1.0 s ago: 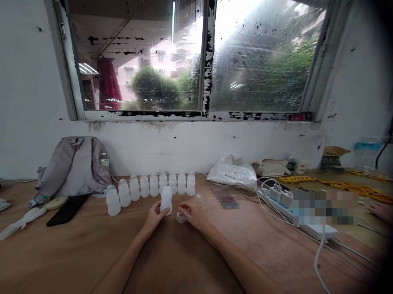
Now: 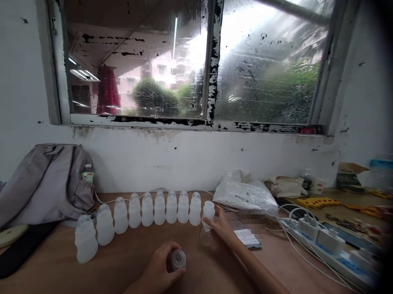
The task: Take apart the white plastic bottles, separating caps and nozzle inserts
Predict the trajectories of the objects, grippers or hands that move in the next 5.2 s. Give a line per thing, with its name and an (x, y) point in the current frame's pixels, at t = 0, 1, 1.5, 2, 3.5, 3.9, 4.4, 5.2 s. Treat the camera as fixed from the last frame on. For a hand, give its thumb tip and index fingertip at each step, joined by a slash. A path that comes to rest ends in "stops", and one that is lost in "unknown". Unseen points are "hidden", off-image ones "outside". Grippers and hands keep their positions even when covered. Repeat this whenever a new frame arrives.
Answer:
white plastic bottle: (208, 215) (212, 224) stops
white plastic bottle: (195, 211) (195, 211) (195, 211) (195, 211) (185, 262) (179, 263) (179, 252) (171, 247)
white screw ring: (178, 261) (156, 242) (140, 245) hidden (126, 250) stops
white screw ring: hidden hidden hidden hidden (191, 248) (189, 246) (190, 247) (180, 241)
clear nozzle insert: (179, 257) (161, 242) (167, 240) (168, 248) stops
clear nozzle insert: hidden hidden hidden hidden hidden hidden (196, 241) (184, 236)
clear dome cap: (196, 197) (196, 197) (196, 197) (196, 197) (192, 232) (191, 229) (203, 222) (203, 237)
left hand: (181, 272)/(182, 253) (162, 247)/(160, 234) (145, 246)/(140, 237) (134, 245)/(132, 231) (193, 267)/(192, 270) (176, 256)/(192, 271) (181, 269)/(176, 246) (172, 260)/(167, 241)
right hand: (207, 216)/(213, 206) (163, 233)/(162, 238) (170, 236)/(163, 230) (174, 232)/(174, 220) (195, 226)/(190, 222) (198, 227)/(191, 218) (208, 220)/(206, 211) (201, 238)/(198, 228)

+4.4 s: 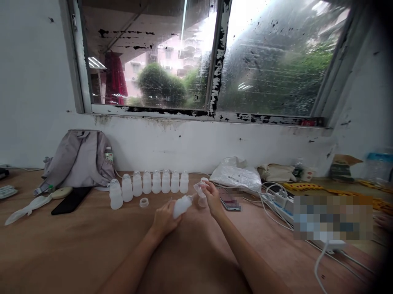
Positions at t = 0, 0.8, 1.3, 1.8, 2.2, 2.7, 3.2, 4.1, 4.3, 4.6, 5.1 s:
white plastic bottle: (181, 207) (175, 204) (183, 210) (177, 209) (178, 215) (172, 197) (177, 199) (194, 186) stops
white screw ring: (188, 200) (181, 197) (183, 195) (185, 194) (189, 200) (185, 213) (184, 209) (184, 209) (184, 209) (184, 209) (166, 199)
clear nozzle insert: (192, 197) (184, 194) hidden hidden hidden (185, 210) (184, 207) (184, 207) (184, 207) (184, 207) (167, 198)
clear dome cap: (199, 189) (198, 200) (207, 204) stops
left hand: (181, 213)/(178, 202) (175, 209)/(172, 199) (186, 219)/(183, 211) (177, 205)/(187, 212) (179, 209)/(187, 217) (174, 202)/(169, 194) (176, 202)/(175, 193) (169, 204)/(169, 197) (169, 205)/(171, 198) (170, 207)/(172, 199) (169, 204)/(167, 198)
right hand: (202, 186)/(201, 182) (197, 201)/(195, 195) (184, 195)/(189, 202) (196, 189)/(192, 191) (195, 191)/(194, 194) (185, 205)/(185, 204) (182, 187)/(182, 187) (194, 179)/(194, 179) (194, 179)/(194, 178) (183, 195)/(186, 193) (167, 195)/(166, 196)

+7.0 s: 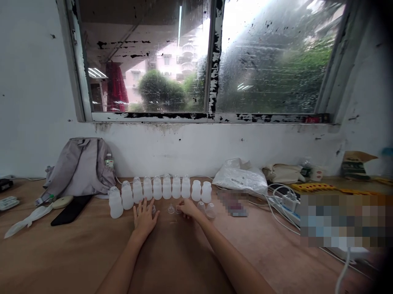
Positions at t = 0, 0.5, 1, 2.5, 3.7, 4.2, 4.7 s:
white plastic bottle: (185, 189) (185, 189) (185, 189) (185, 189) (176, 216) (180, 219) (173, 217)
clear dome cap: (186, 179) (186, 179) (186, 179) (186, 179) (175, 191) (182, 195) (185, 194)
left hand: (158, 211)/(153, 200) (158, 212)/(153, 203) (157, 212)/(152, 203) (155, 212)/(151, 202) (180, 211)/(178, 204) (180, 209)/(188, 213) (172, 207)/(183, 212)
right hand: (177, 208)/(178, 208) (184, 202)/(184, 202) (209, 205)/(204, 199) (200, 200)/(200, 196) (172, 185)/(171, 186) (176, 186)/(179, 195) unknown

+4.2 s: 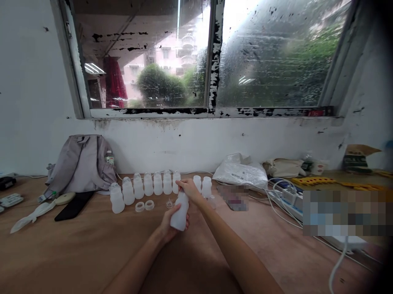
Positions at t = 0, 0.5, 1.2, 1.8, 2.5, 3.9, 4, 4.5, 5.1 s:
white plastic bottle: (180, 213) (173, 212) (176, 216) (166, 207) (169, 208) (176, 211) (176, 210) (165, 208) (164, 206)
white screw ring: (178, 195) (179, 196) (183, 202) (165, 193) (168, 194) (175, 194) (175, 194) (171, 190) (171, 191)
clear nozzle insert: hidden hidden (185, 197) (165, 188) (168, 189) hidden hidden hidden (174, 187)
clear dome cap: (182, 190) (185, 189) (188, 187) (191, 194) (194, 202) hidden hidden hidden (193, 202)
left hand: (180, 203)/(188, 208) (172, 202)/(183, 207) (176, 207)/(186, 210) (166, 198)/(171, 197) (170, 200)/(175, 201) (178, 201)/(180, 211) (177, 200)/(179, 212) (163, 196)/(174, 209) (161, 195)/(174, 208)

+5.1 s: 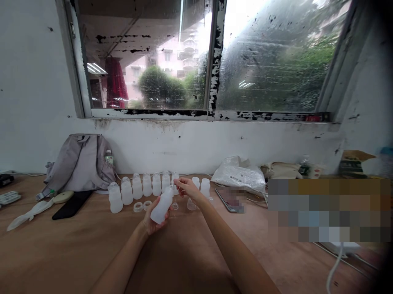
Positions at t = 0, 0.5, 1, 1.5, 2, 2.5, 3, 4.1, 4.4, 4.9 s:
white plastic bottle: (162, 207) (166, 209) (165, 209) (161, 197) (173, 193) (185, 186) stops
white screw ring: (170, 192) (175, 193) (178, 189) (179, 215) (179, 215) (179, 216) (174, 211) (165, 202) (158, 201) (158, 206)
clear nozzle insert: (173, 188) (178, 189) (180, 187) (178, 212) (178, 212) (179, 214) (176, 208) (171, 198) (182, 198) (182, 204)
left hand: (160, 196)/(172, 208) (164, 198)/(176, 210) (163, 197)/(175, 207) (163, 199)/(164, 197) (170, 202)/(166, 194) (182, 219)/(178, 211) (178, 215)/(174, 207) (169, 206)/(168, 197) (159, 205)/(159, 198) (160, 208)/(159, 199)
right hand: (175, 180)/(177, 186) (175, 183)/(181, 189) (179, 180)/(180, 184) (180, 205)/(178, 204) (179, 183)/(179, 183) (187, 180)/(187, 180) (188, 179)/(188, 177) (173, 202)/(170, 198) (182, 197)/(182, 197) (184, 203)/(181, 202)

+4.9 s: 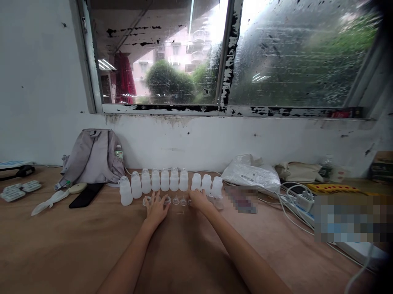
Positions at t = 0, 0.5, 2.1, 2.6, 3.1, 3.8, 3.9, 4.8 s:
white plastic bottle: (184, 181) (184, 181) (186, 222) (190, 226) (181, 246) (172, 217) (172, 216) (185, 221)
clear dome cap: (184, 171) (184, 171) (194, 219) (198, 222) (210, 211) (220, 208) (220, 208) (223, 210)
left hand: (168, 203)/(167, 194) (168, 203)/(167, 193) (186, 227)/(187, 214) (194, 235)/(192, 223) (192, 233)/(197, 239) (175, 201)/(175, 206) (177, 202)/(174, 204) (187, 225)/(188, 211)

